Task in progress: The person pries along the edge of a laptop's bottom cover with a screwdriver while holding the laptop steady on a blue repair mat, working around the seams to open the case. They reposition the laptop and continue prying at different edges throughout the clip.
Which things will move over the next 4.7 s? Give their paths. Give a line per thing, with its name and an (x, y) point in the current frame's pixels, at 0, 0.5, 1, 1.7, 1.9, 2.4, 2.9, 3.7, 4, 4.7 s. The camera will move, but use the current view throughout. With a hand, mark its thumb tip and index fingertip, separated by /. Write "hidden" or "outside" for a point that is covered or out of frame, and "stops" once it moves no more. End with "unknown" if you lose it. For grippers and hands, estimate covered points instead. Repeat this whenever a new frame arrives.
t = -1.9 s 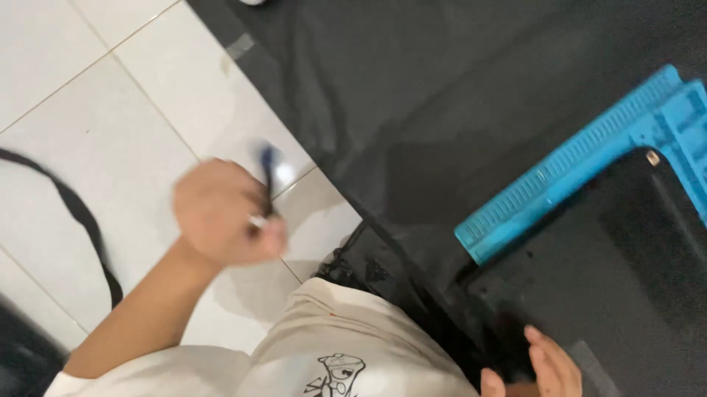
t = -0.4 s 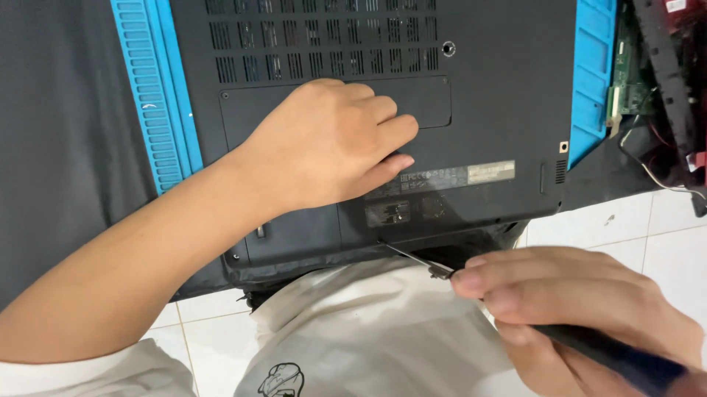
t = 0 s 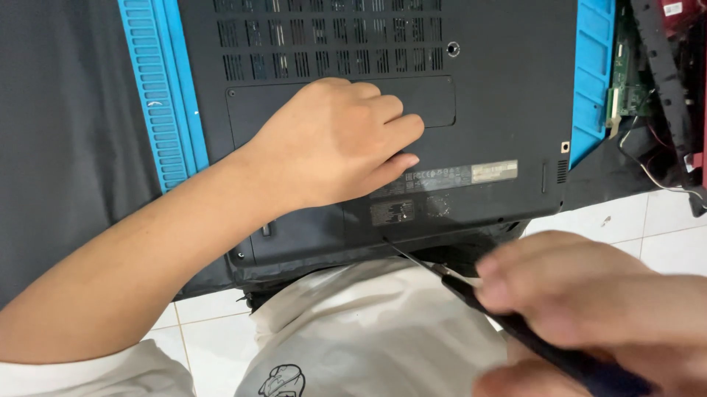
black screwdriver with blue cap: (492, 308) (565, 270) (638, 212) (675, 167) (655, 176) (658, 138) (591, 204) (404, 294) (408, 285) (285, 308)
tiny case screw: (387, 239) (421, 213) (444, 197) hidden hidden hidden hidden hidden hidden hidden
tiny case screw: (241, 255) (241, 255) (241, 255) (241, 255) (241, 255) (241, 255) (241, 255) (241, 255) (247, 271) (207, 305)
left hand: (405, 165)/(388, 144) (405, 154)/(390, 144) (460, 200)/(462, 183) outside outside (418, 120)/(434, 84) (393, 125)/(397, 83) (410, 111)/(392, 89) (411, 108)/(393, 87) (391, 107)/(398, 102)
right hand: (513, 319)/(504, 301) (658, 278)/(679, 280) outside outside outside outside outside/(667, 199) (427, 320)/(469, 246) (409, 298)/(403, 259) (300, 361)/(241, 329)

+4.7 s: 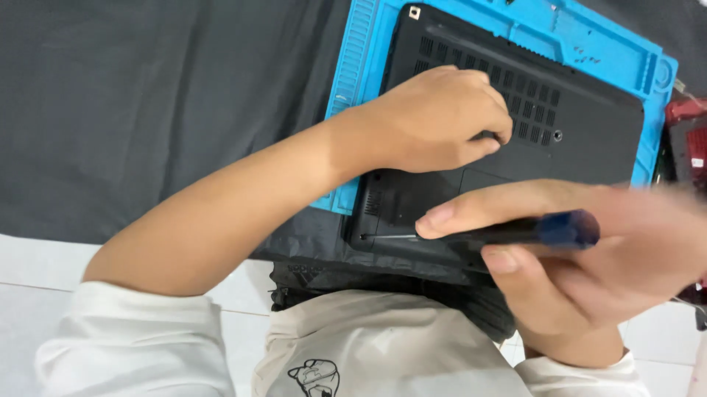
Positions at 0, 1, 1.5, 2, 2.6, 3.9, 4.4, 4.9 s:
black screwdriver with blue cap: (481, 235) (470, 282) (457, 288) (464, 275) (460, 295) (465, 289) (454, 283) (614, 200)
tiny case screw: (362, 236) hidden hidden hidden hidden hidden hidden (428, 207)
left hand: (489, 148)/(491, 147) (422, 201)/(447, 189) (437, 170)/(451, 152) (425, 195)/(461, 161) (426, 193)/(460, 161) (428, 192)/(460, 154) (424, 192)/(457, 154) (430, 166)/(459, 161)
right hand: (460, 284)/(453, 238) (468, 294)/(529, 271) (416, 350)/(504, 323) (467, 295)/(476, 246) (440, 317)/(525, 322) (465, 293)/(489, 238) (432, 308)/(518, 292) (648, 224)/(657, 204)

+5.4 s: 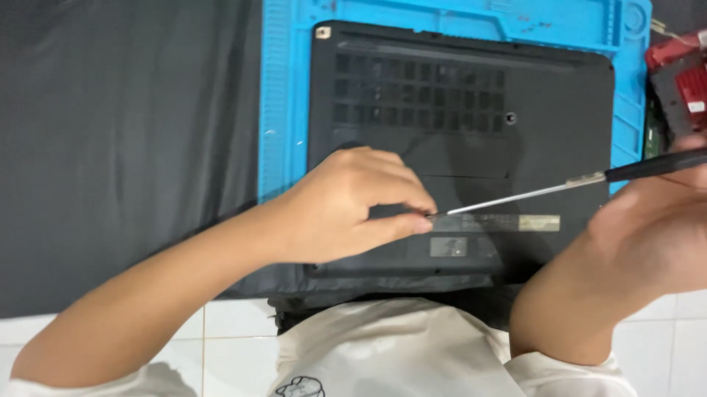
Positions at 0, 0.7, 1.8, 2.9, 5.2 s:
black screwdriver with blue cap: (613, 175) (668, 225) (643, 275) (621, 270) (606, 332)
left hand: (425, 229)/(425, 215) (548, 92)/(539, 81) (625, 99)/(621, 95) (557, 146)/(574, 136) (355, 179)/(374, 143)
right hand: outside outside outside (670, 277)/(706, 288) (689, 372)/(662, 354)

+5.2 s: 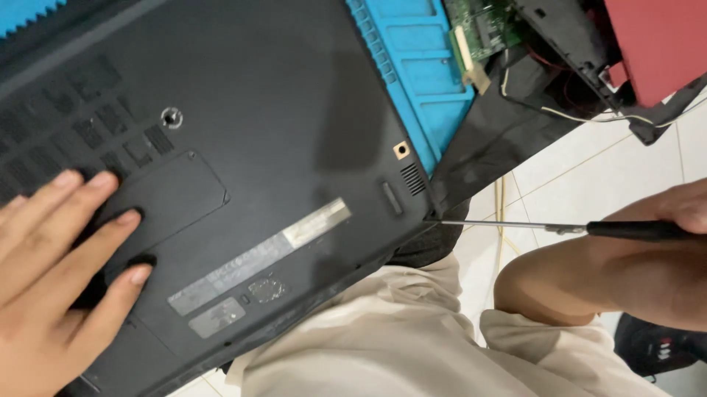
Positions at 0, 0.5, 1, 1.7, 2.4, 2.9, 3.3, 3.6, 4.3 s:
black screwdriver with blue cap: (602, 228) (601, 237) (584, 306) (583, 301) (593, 323) (582, 304) (581, 301) (583, 294) (598, 314)
left hand: (139, 267)/(122, 217) (134, 260)/(115, 213) (145, 242)/(133, 192) (147, 247)/(134, 197) (149, 249)/(134, 195) (148, 250)/(133, 197) (149, 247)/(132, 195) (150, 250)/(130, 194) (152, 244)/(131, 191)
right hand: outside/(692, 231) outside/(685, 229) (613, 378)/(676, 350) (662, 389)/(639, 348) (595, 364)/(640, 344) (593, 354)/(661, 332) (659, 378)/(680, 352) (634, 343)/(677, 319) (686, 392)/(672, 301)

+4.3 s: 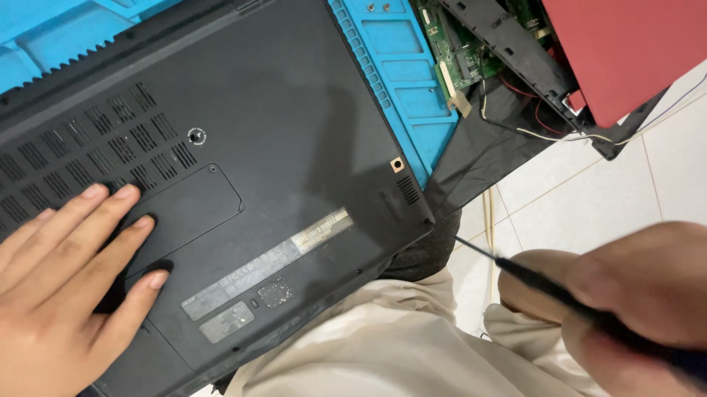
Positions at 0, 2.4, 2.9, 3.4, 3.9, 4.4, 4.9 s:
black screwdriver with blue cap: (558, 293) (570, 238) (598, 238) (641, 248) (615, 221) (580, 211) (602, 139)
left hand: (157, 267)/(138, 219) (157, 268)/(140, 220) (179, 270)/(156, 214) (436, 220)/(457, 138) (446, 99)/(441, 81) (433, 19)/(426, 5) (437, 38)/outside
right hand: (638, 354)/(615, 274) (674, 282)/(663, 277) outside/(689, 242) outside/(700, 236) (694, 240)/(684, 230) (688, 182)/(676, 175) outside

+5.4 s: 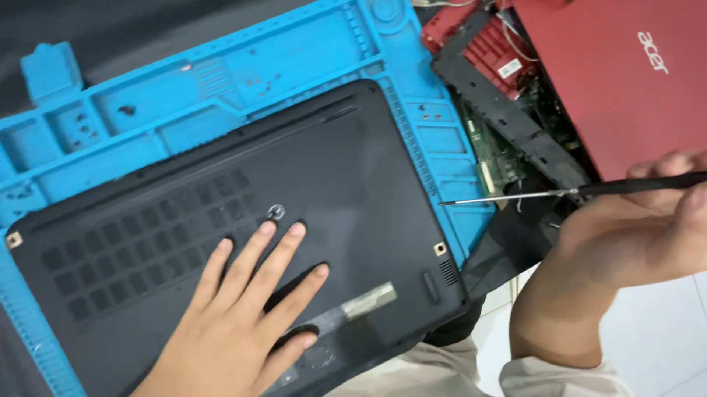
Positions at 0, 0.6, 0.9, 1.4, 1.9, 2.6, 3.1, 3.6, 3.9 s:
black screwdriver with blue cap: (597, 189) (565, 190) (563, 229) (525, 298) (544, 299) (561, 266) (569, 270) (576, 280) (556, 289)
left hand: (314, 340)/(320, 269) (308, 338)/(311, 267) (309, 335)/(313, 268) (309, 336)/(313, 270) (311, 337)/(314, 271) (308, 336)/(311, 269) (306, 350)/(307, 296) (306, 349)/(306, 296) (333, 348)/(330, 287)
right hand: (694, 179)/(678, 166) (625, 174)/(632, 150) (607, 240)/(640, 235) (549, 343)/(546, 300) (548, 344)/(568, 304) (604, 294)/(608, 262) (680, 295)/(635, 290) (640, 307)/(628, 297) (647, 355)/(597, 313)

